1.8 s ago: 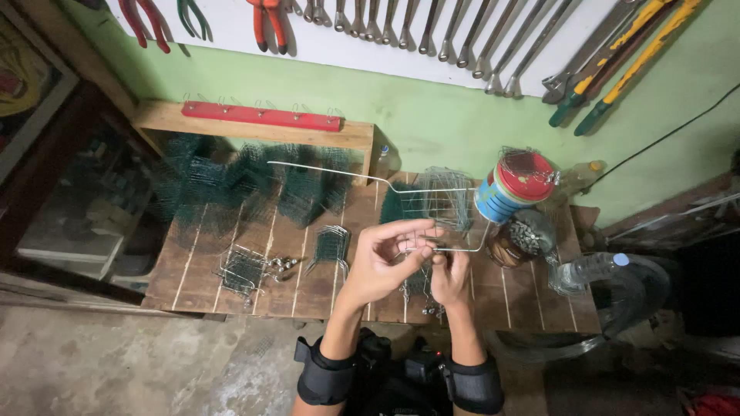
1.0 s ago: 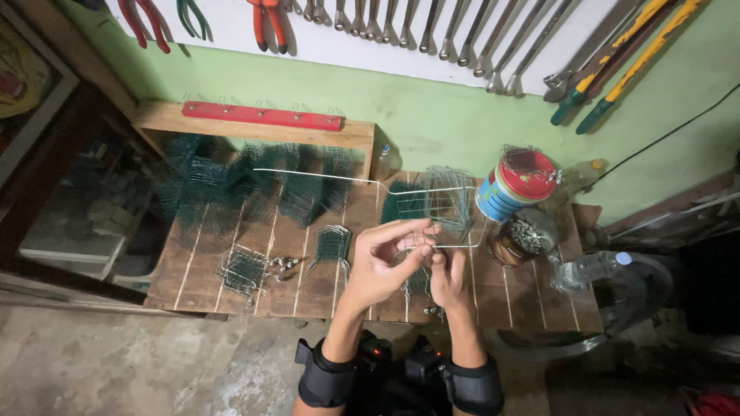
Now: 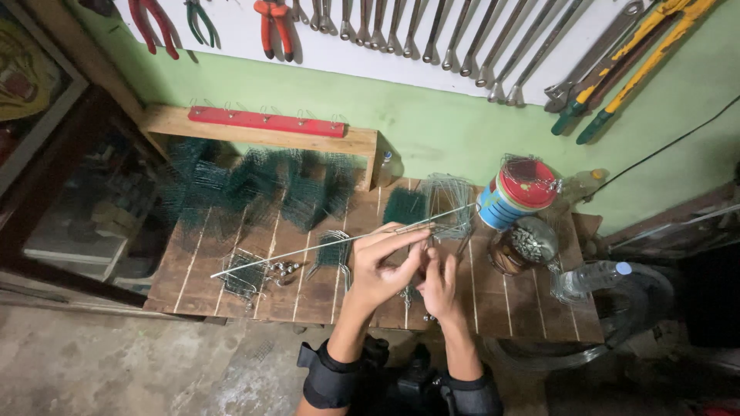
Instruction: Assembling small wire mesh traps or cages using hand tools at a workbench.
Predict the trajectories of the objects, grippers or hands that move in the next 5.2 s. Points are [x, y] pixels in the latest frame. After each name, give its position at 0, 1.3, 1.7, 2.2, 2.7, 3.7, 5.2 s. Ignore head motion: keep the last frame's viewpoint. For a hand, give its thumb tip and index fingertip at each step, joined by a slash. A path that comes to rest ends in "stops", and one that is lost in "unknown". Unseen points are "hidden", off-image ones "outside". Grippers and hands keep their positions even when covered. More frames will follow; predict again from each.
bent wire frame with mesh panel: [423, 225] [422, 227] [410, 218] [431, 228] [437, 229] [441, 225] [460, 217]
red-handled pliers: [432, 250] [423, 254] [420, 246] [445, 260] [446, 263] [441, 257] [501, 259]
left hand: [418, 245]/[425, 227] [413, 247]/[422, 228] [410, 238]/[410, 211] [411, 254]/[423, 230] [416, 258]/[430, 231] [430, 258]/[438, 233] [430, 251]/[431, 228]
right hand: [436, 254]/[434, 258] [431, 252]/[419, 264] [422, 252]/[417, 251] [421, 261]/[439, 241] [420, 263]/[438, 245] [438, 258]/[429, 241] [476, 246]/[470, 246]

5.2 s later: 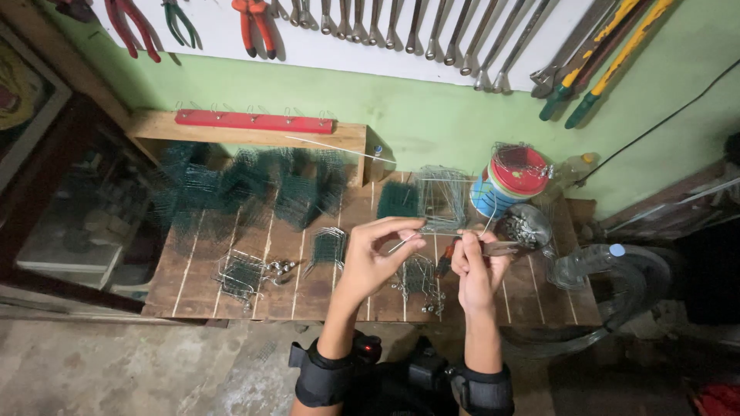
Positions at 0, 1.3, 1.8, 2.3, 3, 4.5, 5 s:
bent wire frame with mesh panel: [451, 208] [441, 213] [443, 209] [440, 205] [438, 211] [429, 202] [427, 197]
red-handled pliers: [494, 248] [482, 254] [484, 251] [483, 248] [473, 256] [461, 250] [468, 235]
left hand: [421, 243]/[421, 220] [412, 234]/[399, 229] [415, 238]/[408, 230] [413, 239]/[411, 212] [410, 235]/[400, 227] [404, 224]/[367, 187] [414, 230]/[365, 181]
right hand: [468, 236]/[463, 237] [456, 243]/[451, 238] [459, 238]/[452, 236] [455, 235]/[452, 240] [447, 243]/[444, 242] [438, 236]/[433, 243] [445, 225]/[439, 230]

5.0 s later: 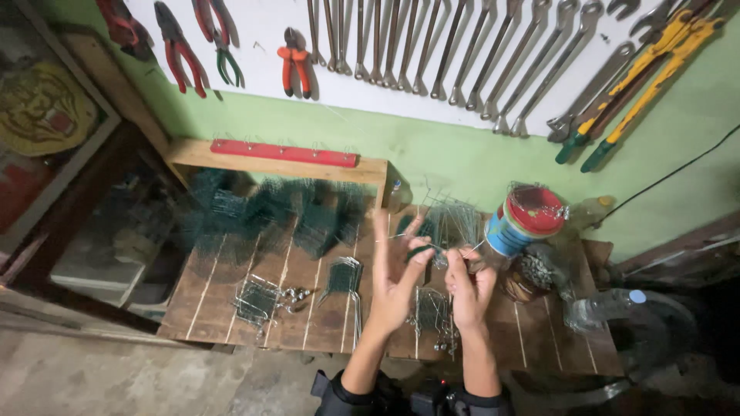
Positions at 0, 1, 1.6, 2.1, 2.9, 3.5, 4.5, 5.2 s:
bent wire frame with mesh panel: [437, 226] [466, 193] [510, 231] [512, 231] [512, 240] [511, 242] [491, 240] [491, 239]
red-handled pliers: [476, 265] [505, 240] [544, 278] [545, 276] [554, 272] [548, 268] [534, 266] [528, 263]
left hand: [424, 256]/[379, 208] [460, 227]/[456, 192] [509, 267]/[510, 240] [507, 264]/[513, 245] [509, 273]/[516, 255] [504, 273]/[509, 253] [491, 264]/[489, 252] [489, 266]/[489, 244]
right hand: [454, 254]/[448, 259] [470, 227]/[488, 213] [517, 265]/[535, 257] [514, 263]/[524, 254] [515, 268]/[540, 269] [519, 264]/[530, 258] [507, 263]/[503, 259] [499, 264]/[499, 251]

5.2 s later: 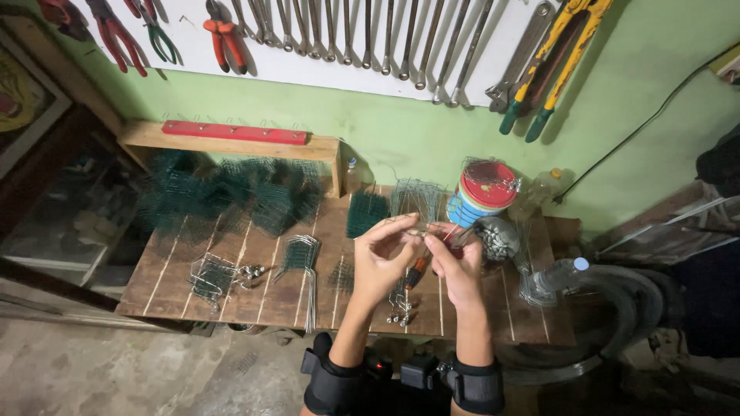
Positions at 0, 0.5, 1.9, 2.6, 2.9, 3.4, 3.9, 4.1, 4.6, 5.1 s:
bent wire frame with mesh panel: [421, 215] [424, 215] [431, 214] [424, 214] [425, 213] [425, 217] [423, 227] [429, 238] [431, 253] [436, 261]
red-handled pliers: [459, 239] [457, 242] [463, 237] [454, 239] [456, 237] [448, 240] [467, 239] [470, 241] [470, 247] [479, 254]
left hand: [415, 241]/[415, 219] [417, 241]/[419, 227] [419, 246]/[425, 225] [413, 238]/[415, 222] [418, 237]/[419, 222] [417, 229]/[411, 225] [413, 240]/[401, 204] [420, 258]/[405, 212] [414, 241]/[424, 228] [420, 244]/[437, 240]
right hand: [430, 240]/[432, 228] [429, 241]/[432, 232] [437, 242]/[438, 230] [430, 242]/[431, 232] [430, 241]/[432, 231] [426, 241]/[424, 233] [443, 235]/[441, 223] [448, 234]/[443, 225] [448, 239]/[442, 232] [461, 244]/[454, 239]

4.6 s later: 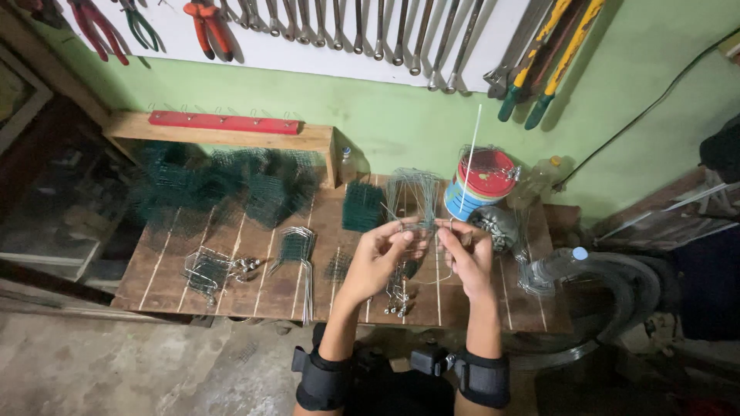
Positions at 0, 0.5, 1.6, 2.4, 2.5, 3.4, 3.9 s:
bent wire frame with mesh panel: [425, 246] [430, 254] [415, 244] [401, 246] [398, 245] [386, 213] [391, 212]
red-handled pliers: [465, 239] [474, 246] [454, 240] [451, 239] [450, 240] [448, 228] [456, 230]
left hand: [408, 234]/[418, 220] [413, 238]/[432, 233] [396, 235]/[401, 223] [390, 232]/[388, 215] [387, 232]/[382, 208] [398, 257]/[389, 221] [402, 253]/[394, 236]
right hand: [442, 231]/[436, 224] [456, 236]/[449, 231] [426, 242]/[430, 238] [429, 241]/[427, 249] [427, 240]/[425, 249] [432, 217]/[429, 223] [436, 222]/[433, 232]

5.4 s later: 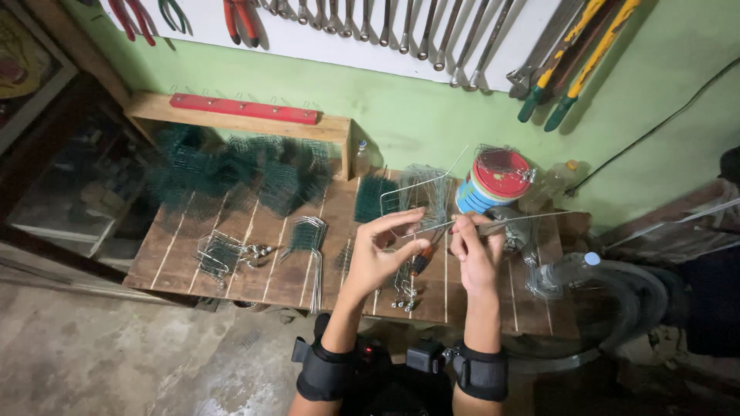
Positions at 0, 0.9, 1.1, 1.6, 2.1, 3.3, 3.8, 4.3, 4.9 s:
bent wire frame with mesh panel: [419, 208] [417, 205] [418, 204] [415, 206] [422, 200] [394, 204] stops
red-handled pliers: [483, 230] [483, 229] [484, 229] [478, 230] [480, 225] [457, 230] stops
left hand: [425, 244]/[422, 214] [411, 233]/[412, 218] [415, 234]/[416, 210] [413, 231]/[413, 218] [423, 237]/[420, 200] [415, 234]/[408, 213] [417, 236]/[414, 224] [417, 231]/[410, 203] [414, 226]/[413, 214]
right hand: [464, 219]/[458, 226] [462, 219]/[456, 229] [463, 218]/[457, 223] [456, 219]/[451, 228] [461, 211]/[454, 212] [431, 223]/[426, 234] [435, 227]/[430, 236] [436, 220]/[433, 229] [436, 222]/[435, 229]

